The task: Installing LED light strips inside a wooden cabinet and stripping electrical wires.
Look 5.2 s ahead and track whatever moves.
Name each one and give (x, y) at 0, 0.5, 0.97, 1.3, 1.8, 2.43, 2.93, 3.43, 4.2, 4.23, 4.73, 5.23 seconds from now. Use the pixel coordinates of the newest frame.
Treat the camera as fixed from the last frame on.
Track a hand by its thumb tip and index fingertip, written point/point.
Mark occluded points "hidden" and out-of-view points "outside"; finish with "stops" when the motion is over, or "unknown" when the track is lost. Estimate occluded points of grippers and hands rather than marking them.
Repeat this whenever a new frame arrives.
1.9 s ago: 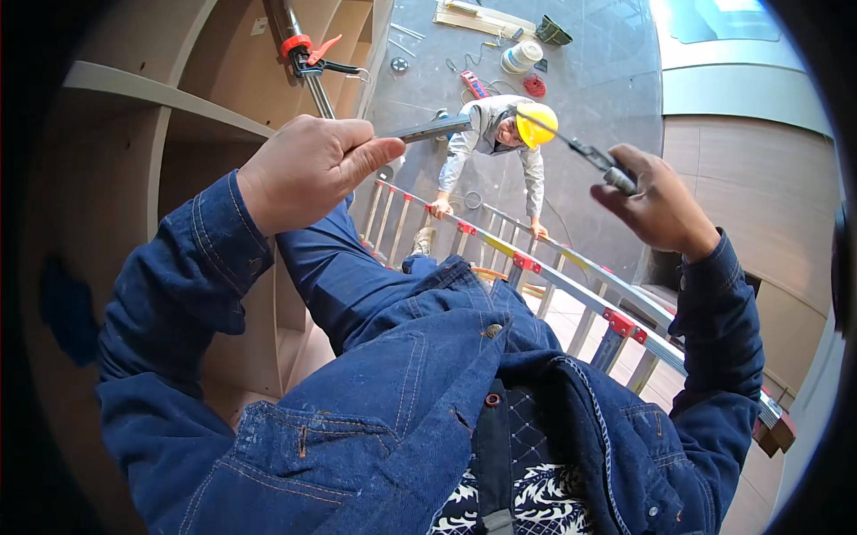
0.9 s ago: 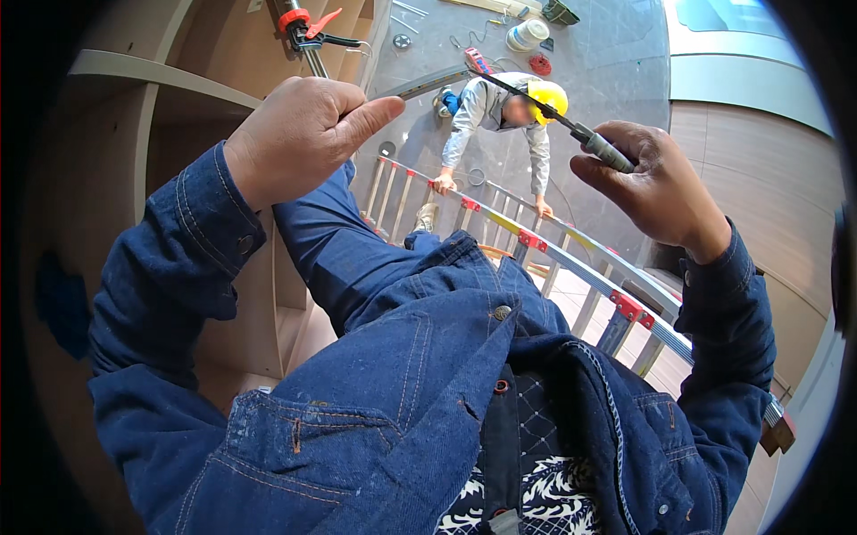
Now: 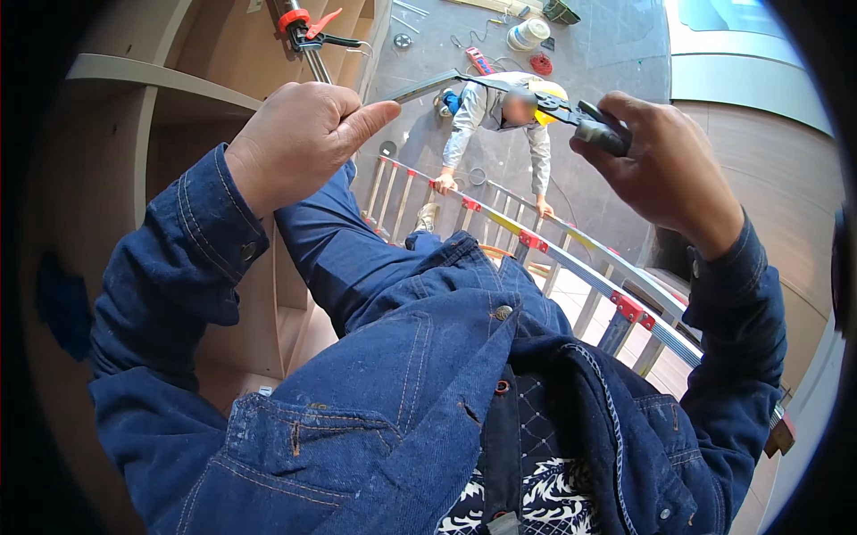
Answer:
grey-handled wire stripper pliers: (569, 115) (577, 110) (583, 116) (587, 111) (580, 120) (579, 119) (580, 119) (584, 121) (578, 119) (578, 119) (582, 124) (580, 104)
thin LED light strip bar: (406, 95) (406, 92) (417, 94) (416, 95) (416, 103) stops
left hand: (392, 110)/(343, 151) (395, 102)/(338, 152) (399, 108)/(341, 157) (396, 109)/(343, 155) (401, 122)/(357, 151) (399, 121)/(361, 145) (400, 124)/(363, 146) (401, 127)/(365, 147) (399, 135)/(356, 156) (399, 135)/(356, 155) (400, 135)/(360, 155) (398, 123)/(349, 159)
right hand: (585, 148)/(600, 120) (581, 145)/(586, 111) (591, 158)/(587, 120) (584, 149)/(588, 103) (582, 161)/(584, 110) (585, 162)/(588, 106) (585, 157)/(589, 104) (594, 158)/(588, 109) (590, 151)/(592, 107) (592, 150)/(592, 107) (598, 159)/(594, 123) (584, 158)/(579, 117)

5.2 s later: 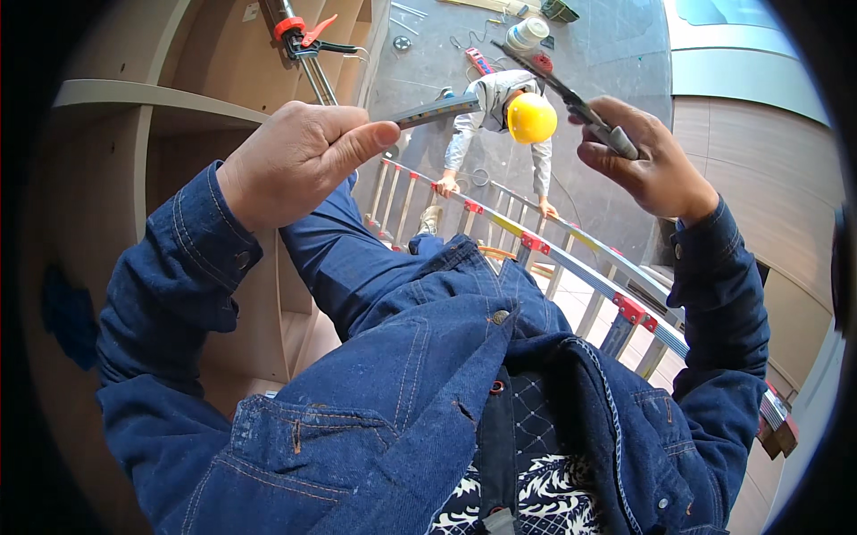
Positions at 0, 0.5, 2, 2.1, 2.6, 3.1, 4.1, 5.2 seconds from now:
grey-handled wire stripper pliers: (578, 107) (579, 113) (587, 114) (587, 115) (594, 107) (584, 105) outside (126, 18)
thin LED light strip bar: (415, 116) (415, 115) (417, 115) (417, 116) (416, 112) (418, 115) (403, 113) (389, 86)
left hand: (393, 134)/(346, 169) (391, 128)/(329, 172) (398, 136)/(352, 167) (398, 136)/(352, 167) (399, 129)/(354, 164) (396, 131)/(346, 171) (405, 120)/(362, 161) (383, 93)/(342, 151)
right hand: (583, 162)/(578, 121) (604, 139)/(599, 85) (624, 128)/(617, 86) (625, 128)/(618, 86) (638, 125)/(626, 86) (622, 125)/(617, 84) outside unknown

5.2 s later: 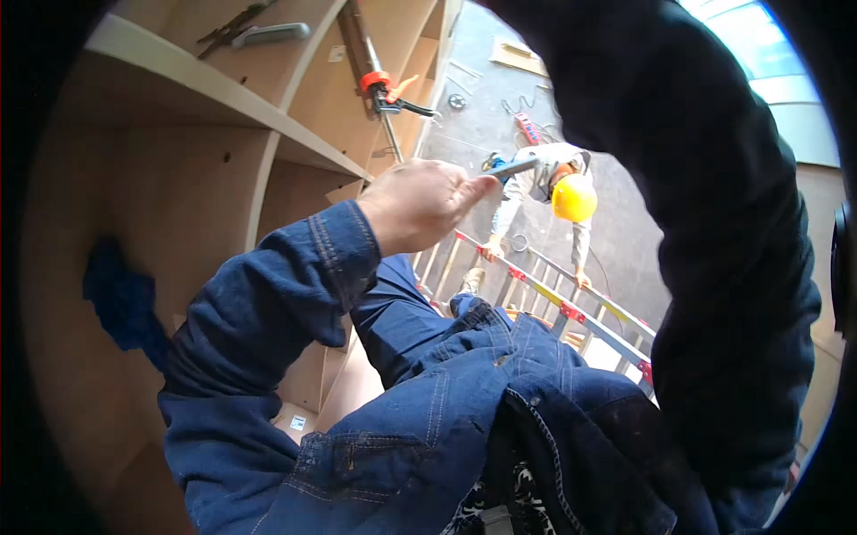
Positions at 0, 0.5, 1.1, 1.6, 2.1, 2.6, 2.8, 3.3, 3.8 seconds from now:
thin LED light strip bar: (495, 174) (504, 172) (505, 179) (505, 174) (493, 155) (551, 162) (573, 170) (590, 178) (591, 187)
left hand: (493, 181)/(446, 218) (494, 178)/(444, 216) (494, 186)/(438, 222) (491, 183)/(441, 220) (492, 175)/(448, 200) (475, 212)/(442, 206) (459, 206)/(439, 200) (443, 203)/(435, 200) (442, 193)/(432, 190)
right hand: outside (561, 173)/(551, 149) (538, 185)/(529, 161) (541, 181)/(532, 163) (543, 134)/(514, 136) (678, 141)/(660, 139) (701, 167)/(687, 161) (689, 177)/(672, 173) (710, 195)/(699, 190)

